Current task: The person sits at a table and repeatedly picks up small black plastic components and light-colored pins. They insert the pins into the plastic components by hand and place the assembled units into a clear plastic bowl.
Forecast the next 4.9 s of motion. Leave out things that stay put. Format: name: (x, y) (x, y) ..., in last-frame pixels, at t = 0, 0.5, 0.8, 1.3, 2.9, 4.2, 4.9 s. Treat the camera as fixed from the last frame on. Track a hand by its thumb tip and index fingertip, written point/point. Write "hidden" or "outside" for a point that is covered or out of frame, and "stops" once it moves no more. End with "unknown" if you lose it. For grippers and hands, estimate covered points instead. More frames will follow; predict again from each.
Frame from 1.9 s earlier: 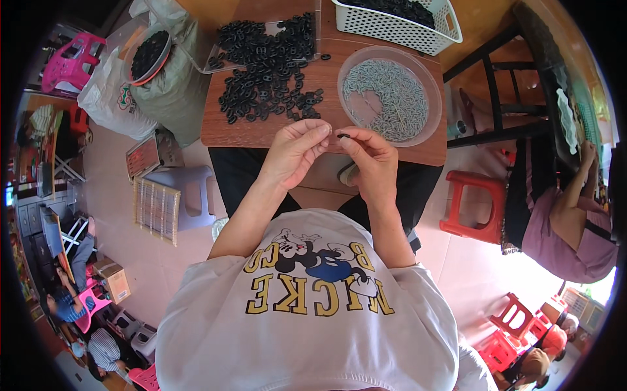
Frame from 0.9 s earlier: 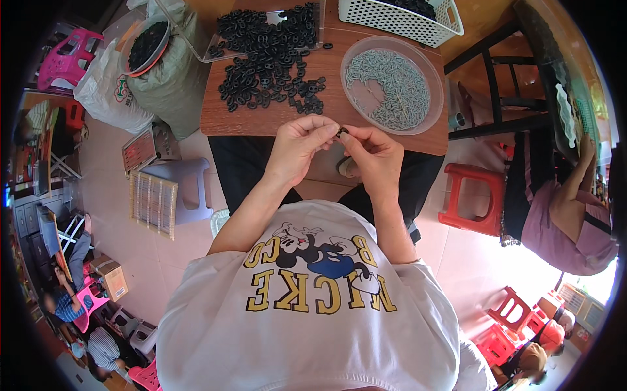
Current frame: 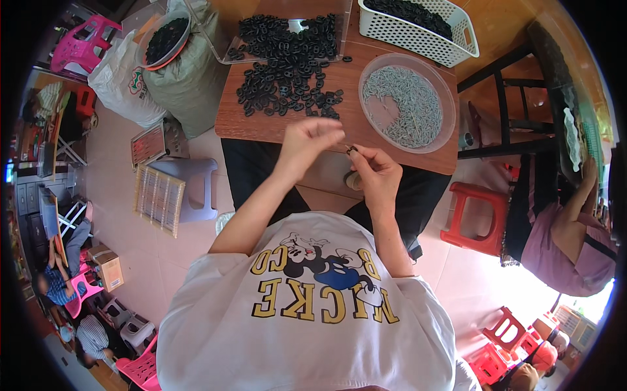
small black plastic component: (351, 150) (356, 145) (341, 130) (317, 138) (322, 133) hidden hidden
black oval plastic component: hidden hidden (305, 99) (315, 113) (321, 126) hidden hidden
left hand: (337, 135)/(338, 124) (324, 104)/(326, 93) (299, 100)/(303, 93) (306, 112)/(315, 105) (314, 128)/(317, 121) (313, 142)/(312, 122) (289, 149)/(290, 137)
right hand: (353, 156)/(352, 151) (359, 150)/(359, 145) (345, 134)/(344, 125) (321, 141)/(319, 119) (328, 134)/(328, 127) (340, 129)/(340, 117) (343, 121)/(345, 114)

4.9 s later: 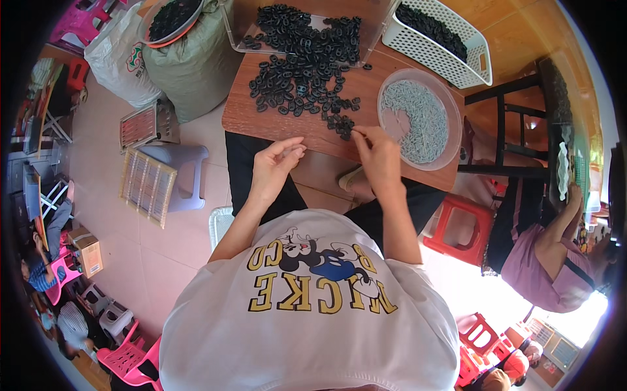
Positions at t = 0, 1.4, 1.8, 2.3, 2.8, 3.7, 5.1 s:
small black plastic component: hidden (362, 181) (364, 180) (364, 180) (365, 180) (404, 170) (370, 145)
left hand: (300, 151)/(301, 139) (384, 130)/(384, 126) (392, 131)/(391, 126) (391, 120)/(393, 116) (397, 124)/(399, 120) (400, 123)/(403, 122) (360, 135)/(366, 137)
right hand: (360, 131)/(362, 123) (366, 183)/(363, 176) (369, 183)/(366, 173) (369, 183)/(365, 173) (370, 184)/(367, 176) (407, 173)/(406, 167) (377, 148)/(372, 141)

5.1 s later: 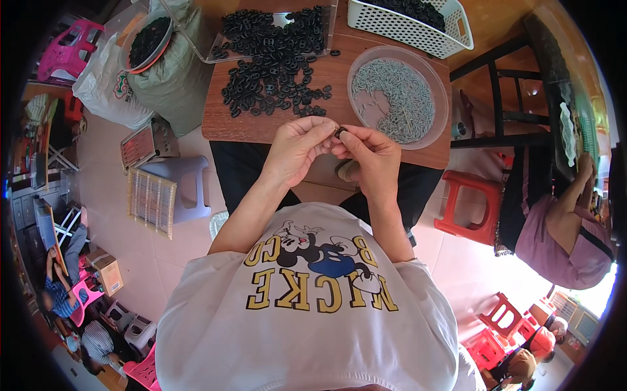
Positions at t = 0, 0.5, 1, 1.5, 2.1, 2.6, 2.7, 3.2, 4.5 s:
small black plastic component: (339, 132) (342, 135) (338, 134) (324, 159) (339, 151) (324, 153) (324, 151) (328, 132) hidden
black oval plastic component: hidden hidden hidden hidden hidden (254, 114) (257, 112) (309, 124) (314, 133)
left hand: (327, 124)/(334, 125) (332, 128)/(337, 129) (330, 133)/(333, 132) (316, 159)/(315, 145) (263, 122)/(259, 112) (256, 117)/(253, 106) (256, 116)/(255, 107) (298, 125)/(305, 116) (307, 139)/(314, 121)
right hand: (346, 134)/(341, 127) (348, 137)/(344, 131) (339, 140)/(336, 135) (325, 163)/(325, 162) (342, 154)/(340, 150) (330, 156)/(327, 152) (329, 154)/(327, 149) (333, 136)/(331, 130) unknown

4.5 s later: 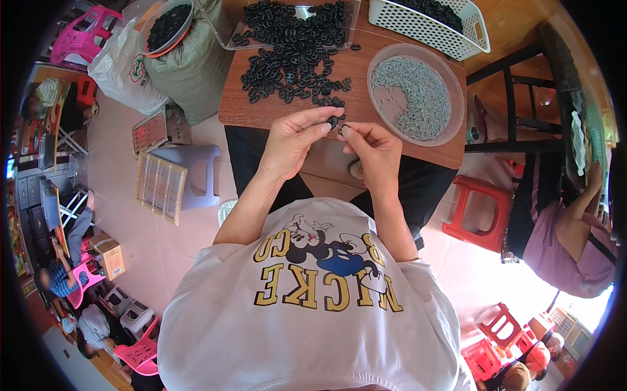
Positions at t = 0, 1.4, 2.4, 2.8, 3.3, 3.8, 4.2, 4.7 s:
small black plastic component: hidden (336, 129) (337, 135) (337, 134) (337, 137) (337, 134) (438, 60) hidden
black oval plastic component: (333, 121) (335, 125) (337, 132) (337, 131) (337, 135) (337, 133) (438, 58) hidden
left hand: (326, 127)/(334, 109) (330, 133)/(334, 117) (329, 145)/(335, 124) (332, 146)/(335, 123) (327, 145)/(334, 128) (327, 143)/(333, 126) (303, 140)/(304, 122) (299, 145)/(303, 134)

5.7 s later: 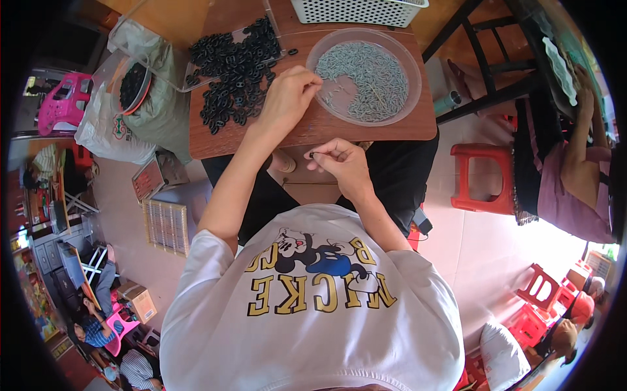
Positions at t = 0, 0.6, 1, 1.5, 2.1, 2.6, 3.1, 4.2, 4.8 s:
small black plastic component: (312, 154) (338, 156) (340, 153) (337, 157) (336, 160) (337, 159) (337, 160) (311, 132) (306, 139)
left hand: (315, 88)/(316, 82) (327, 80)/(328, 75) (330, 81)/(332, 76) (329, 77)/(331, 71) (327, 79)/(329, 74) (322, 75)/(333, 71) (331, 81)/(331, 76) (294, 133)/(296, 126) (293, 140)/(294, 131)
right hand: (317, 155)/(314, 151) (339, 159)/(335, 151) (342, 156)/(338, 146) (339, 160)/(334, 151) (339, 161)/(333, 153) (339, 161)/(335, 153) (339, 161)/(335, 153) (312, 141)/(312, 128) (307, 147)/(308, 136)

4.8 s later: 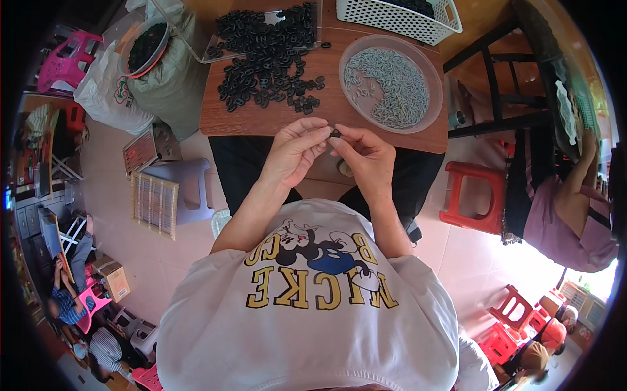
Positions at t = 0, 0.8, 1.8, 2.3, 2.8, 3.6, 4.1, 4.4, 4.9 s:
small black plastic component: (335, 133) (332, 143) (327, 143) (320, 142) (326, 142) (326, 128) (319, 124) (310, 128) (316, 125)
black oval plastic component: hidden hidden hidden hidden hidden (278, 99) (309, 111) (310, 108) (310, 113)
left hand: (321, 131)/(323, 123) (320, 143)/(321, 134) (320, 141)/(317, 121) (309, 140)/(308, 123) (281, 101)/(279, 91) (277, 104)/(278, 94) (300, 113)/(306, 102) (301, 113)/(309, 102) (299, 119)/(303, 109)
right hand: (336, 141)/(337, 130) (334, 153)/(336, 140) (331, 149)/(331, 140) (324, 149)/(324, 142) (328, 148)/(329, 141) (328, 131)/(327, 127) (323, 128)/(321, 121) (315, 131)/(315, 123) (321, 126)/(322, 121)

